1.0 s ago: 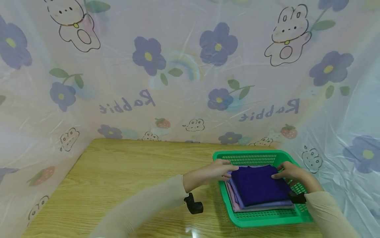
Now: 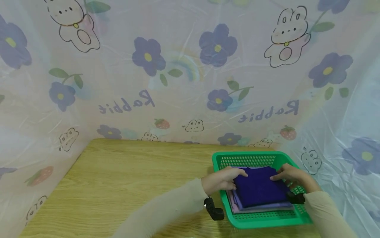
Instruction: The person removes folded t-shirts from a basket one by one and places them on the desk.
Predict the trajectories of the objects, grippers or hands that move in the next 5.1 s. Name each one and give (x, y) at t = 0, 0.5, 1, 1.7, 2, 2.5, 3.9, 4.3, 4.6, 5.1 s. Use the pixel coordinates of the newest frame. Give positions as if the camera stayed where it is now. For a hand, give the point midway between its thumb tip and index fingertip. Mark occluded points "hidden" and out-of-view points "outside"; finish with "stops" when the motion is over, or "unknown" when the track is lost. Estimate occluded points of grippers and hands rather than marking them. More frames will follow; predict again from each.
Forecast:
dark purple folded t-shirt: (261, 186) (262, 186) (262, 185) (268, 181) (269, 178) (264, 169) (234, 149) (221, 143) (212, 141) (198, 138)
left hand: (242, 174) (242, 180) (244, 180) (249, 178) (249, 174) (245, 164) (217, 141) (204, 136) (196, 133) (183, 129)
right hand: (277, 177) (278, 177) (278, 176) (284, 169) (286, 167) (284, 159) (254, 144) (240, 138) (233, 137) (219, 134)

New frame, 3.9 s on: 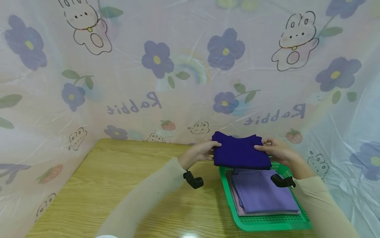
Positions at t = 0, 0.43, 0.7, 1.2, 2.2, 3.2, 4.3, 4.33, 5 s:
dark purple folded t-shirt: (240, 151) (227, 145) (218, 143) (203, 139) (178, 140) (166, 150) (165, 159) stops
left hand: (223, 143) (211, 138) (203, 135) (189, 131) (164, 131) (152, 142) (150, 152) (150, 152) (150, 156)
right hand: (260, 146) (247, 141) (240, 139) (226, 136) (201, 137) (186, 148) (184, 155) (184, 155) (183, 159)

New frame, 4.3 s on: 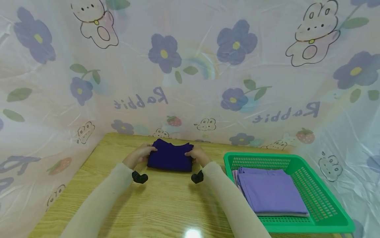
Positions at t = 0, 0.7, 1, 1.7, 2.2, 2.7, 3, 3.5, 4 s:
left hand: (156, 148) (156, 151) (154, 152) (155, 141) (162, 138) (171, 136) (181, 134) (202, 137) (221, 143)
right hand: (190, 152) (188, 156) (189, 156) (190, 147) (196, 140) (207, 135) (216, 134) (235, 134) (253, 139)

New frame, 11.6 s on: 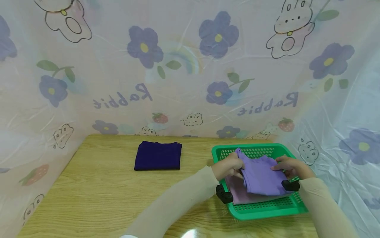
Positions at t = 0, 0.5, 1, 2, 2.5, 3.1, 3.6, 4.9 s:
lavender folded t-shirt: (262, 175) (262, 175) (261, 176) (262, 171) (262, 168) (259, 163) (249, 158) (190, 152)
left hand: (244, 163) (245, 164) (244, 164) (242, 161) (244, 157) (237, 150) (224, 144) (165, 137)

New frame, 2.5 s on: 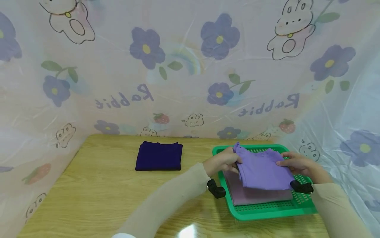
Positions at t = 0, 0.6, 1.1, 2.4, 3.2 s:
lavender folded t-shirt: (263, 169) (260, 163) (250, 159) (191, 153) (154, 158)
left hand: (245, 158) (238, 151) (225, 145) (166, 137) (130, 142)
right hand: (280, 164) (278, 158) (269, 151) (218, 145) (182, 150)

